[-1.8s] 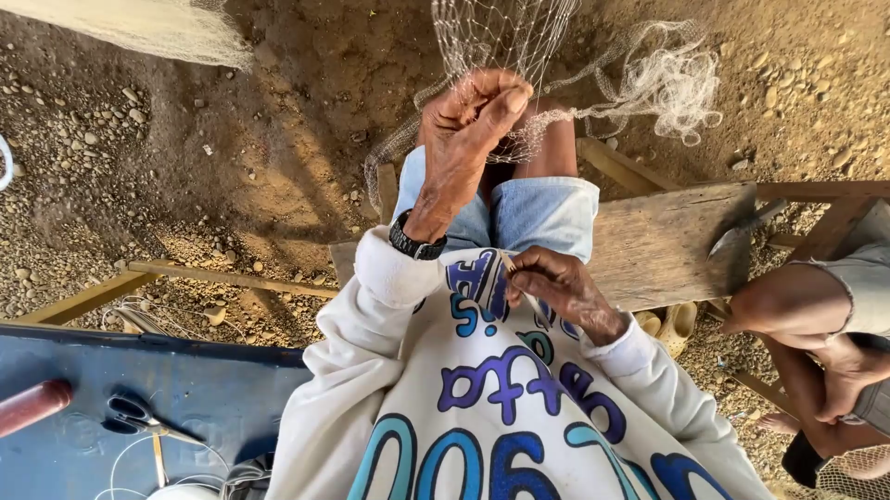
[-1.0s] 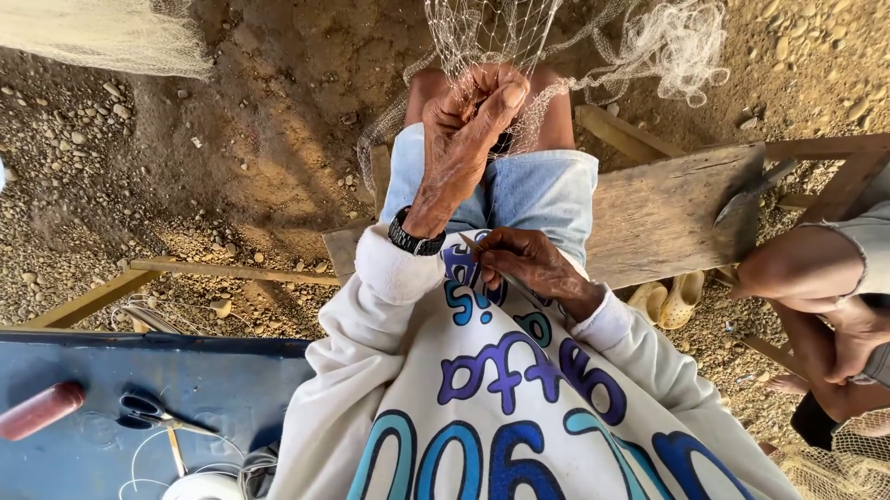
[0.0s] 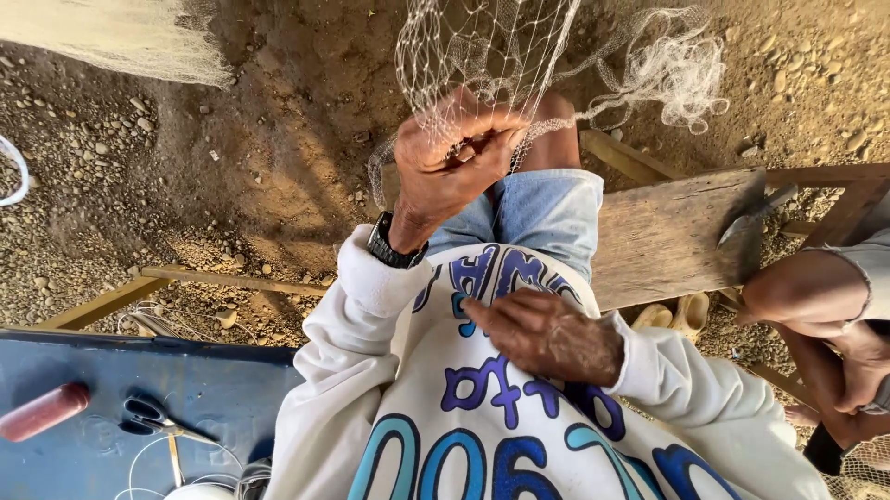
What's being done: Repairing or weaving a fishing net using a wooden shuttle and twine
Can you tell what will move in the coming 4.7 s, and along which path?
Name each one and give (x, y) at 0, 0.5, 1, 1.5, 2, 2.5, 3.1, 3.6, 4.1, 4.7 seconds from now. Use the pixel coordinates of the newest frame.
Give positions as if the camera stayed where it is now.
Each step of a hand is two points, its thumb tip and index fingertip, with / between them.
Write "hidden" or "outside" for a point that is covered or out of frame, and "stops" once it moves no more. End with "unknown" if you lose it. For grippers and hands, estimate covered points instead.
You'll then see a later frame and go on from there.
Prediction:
wooden netting shuttle: (480, 314) (291, 363) (574, 57) (544, 52) (561, 258) (707, 177) (555, 72) (563, 100) (559, 81) (497, 94)
white mesh fishing net: (487, 76) (471, 56) (476, 30) (495, 34) (472, 15) (428, 24) (455, 8) (471, 20) (448, 22) (448, 29)
left hand: (517, 133)/(519, 117) (509, 97)/(504, 85) (519, 89)/(518, 83) (514, 89)/(521, 66) (508, 54)/(508, 51) (415, 21)/outside (461, 46)/(477, 24) (449, 40)/(463, 36) (446, 54)/(457, 48) (462, 64)/(484, 49)
right hand: (492, 323)/(464, 298) (354, 352)/(360, 333) (602, 30)/(612, 34) (539, 66)/(545, 82) (593, 282)/(539, 251) (721, 172)/(691, 152) (495, 100)/(508, 89) (501, 110)/(521, 107) (553, 95)/(540, 82) (508, 101)/(519, 106)

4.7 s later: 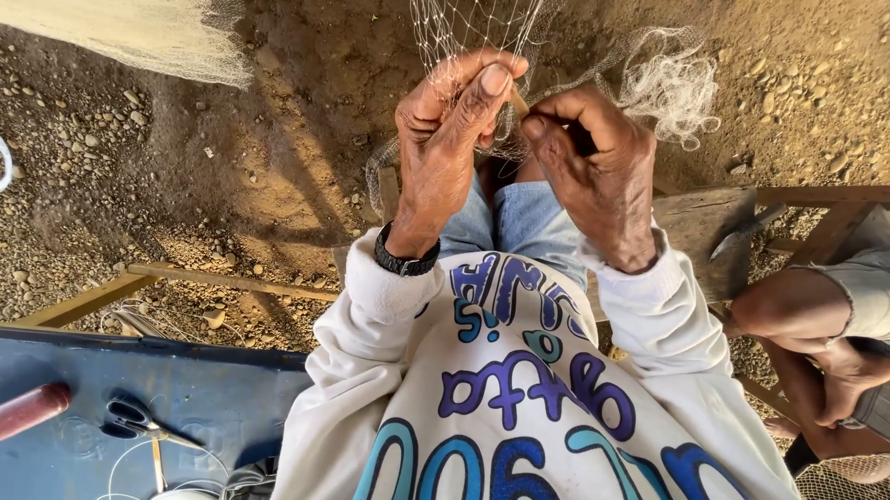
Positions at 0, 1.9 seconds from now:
left hand: (497, 79)/(516, 65) (511, 87)/(498, 74)

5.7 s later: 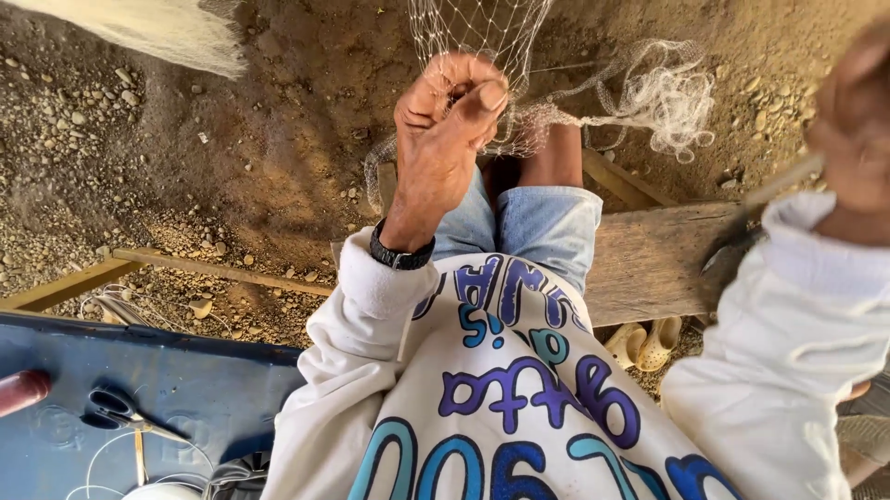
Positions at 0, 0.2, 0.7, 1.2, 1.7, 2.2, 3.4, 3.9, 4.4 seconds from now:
wooden netting shuttle: (790, 176) (744, 249) (696, 210) (642, 166) (580, 116) (555, 121) (536, 210) (691, 185) (786, 170)
white mesh fishing net: (484, 47) (479, 32) (518, 59) (523, 65) (523, 64) (532, 65) (523, 49) (525, 49) (478, 27)
left hand: (498, 97)/(499, 87) (488, 84)/(491, 74) (522, 131)/(526, 127) (517, 115)/(534, 119) (517, 107)/(530, 115) (523, 107)/(537, 112) (523, 97)/(540, 87) (551, 103)/(553, 87) (464, 51)/(477, 46)
right hand: (874, 84)/outside (786, 210)/(774, 209) (556, 457)/(512, 344) (572, 281)/(532, 257) (607, 102)/(596, 106) (575, 115)/(588, 90) (532, 339)/(521, 331) unknown

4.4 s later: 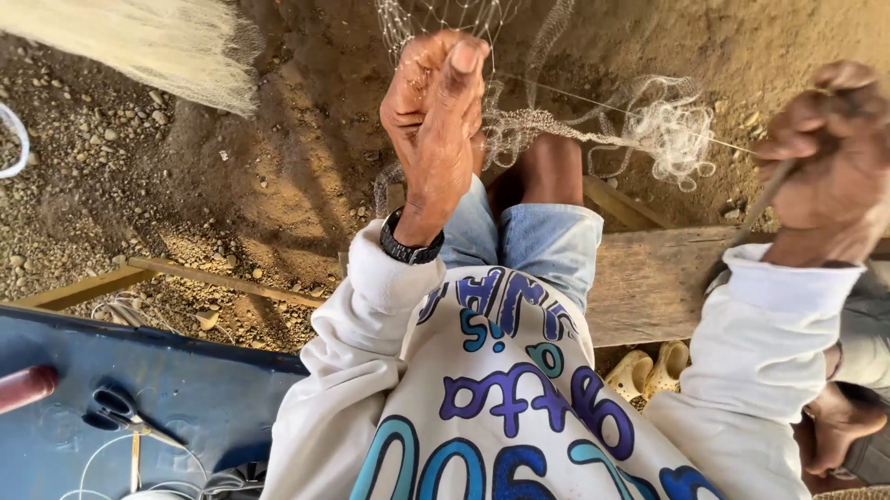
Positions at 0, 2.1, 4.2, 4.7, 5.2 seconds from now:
wooden netting shuttle: (773, 187) (688, 311) (378, 294) (602, 108) (583, 97)
white mesh fishing net: (480, 39) (532, 70) (523, 80) (538, 65) (529, 56)
left hand: (467, 58)/(479, 56) (527, 101)/(539, 99) (543, 128)/(550, 124) (555, 116)/(558, 120) (554, 102)/(557, 100)
right hand: (827, 95)/(839, 73) (701, 345)/(677, 292) (437, 316)/(385, 272) (649, 90)/(648, 90) (595, 93)/(594, 97)

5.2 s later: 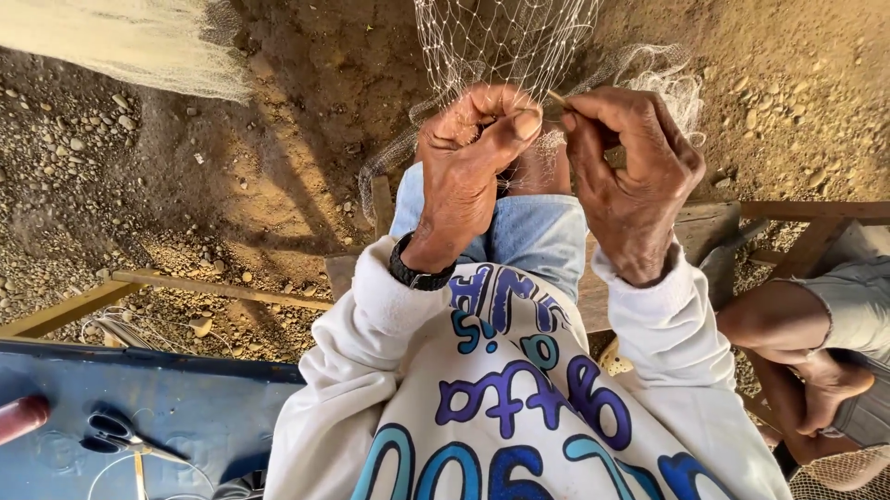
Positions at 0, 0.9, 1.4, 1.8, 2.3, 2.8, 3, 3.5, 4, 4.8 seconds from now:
wooden netting shuttle: (565, 103) (488, 305) (534, 278) (495, 260) (490, 254) (605, 261) (609, 261) (502, 267) (513, 264) (543, 260)
white mesh fishing net: (501, 69) (514, 75) (518, 97) (528, 106) (529, 106) (505, 88) (513, 92) (533, 118) (532, 117) (524, 115)
left hand: (531, 120)/(535, 115) (540, 119)/(542, 107) (534, 139)/(536, 134) (548, 154)/(543, 153) (538, 155)/(544, 152) (510, 117)/(520, 117) (515, 126)/(530, 123) (541, 178)/(551, 157) (551, 162)/(547, 158) (521, 147)/(530, 155)
right hand: (577, 98)/(576, 103) (510, 317)/(491, 307) (543, 286)/(529, 284) (510, 269)/(495, 270) (505, 262)/(490, 265) (617, 282)/(605, 259) (616, 271)/(610, 254) (520, 285)/(510, 262) (531, 283)/(517, 258) (551, 276)/(550, 251)

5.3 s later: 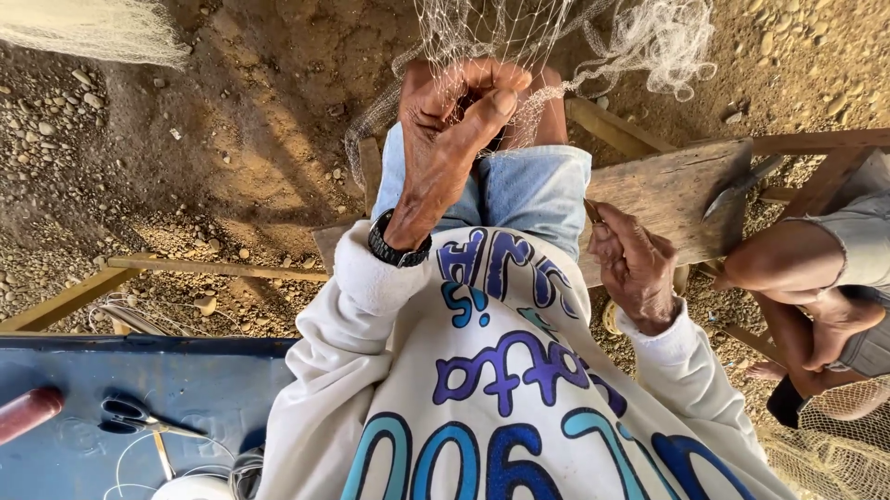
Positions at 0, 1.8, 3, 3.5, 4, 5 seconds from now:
wooden netting shuttle: (595, 214) (646, 218) (636, 213) (569, 304) (555, 298) (506, 277)
white mesh fishing net: (495, 50) (496, 42) (500, 60) (483, 51) (467, 31) (467, 7)
left hand: (479, 82)/(476, 93) (486, 75)/(503, 55) (506, 95)/(526, 97) (525, 112)/(525, 98) (510, 84)/(500, 85) (502, 61)/(502, 58)
right hand: (615, 236)/(602, 206) (667, 248)/(653, 211) (647, 227)/(640, 199) (591, 330)/(563, 309) (653, 1)/(616, 19) (507, 340)/(539, 339)

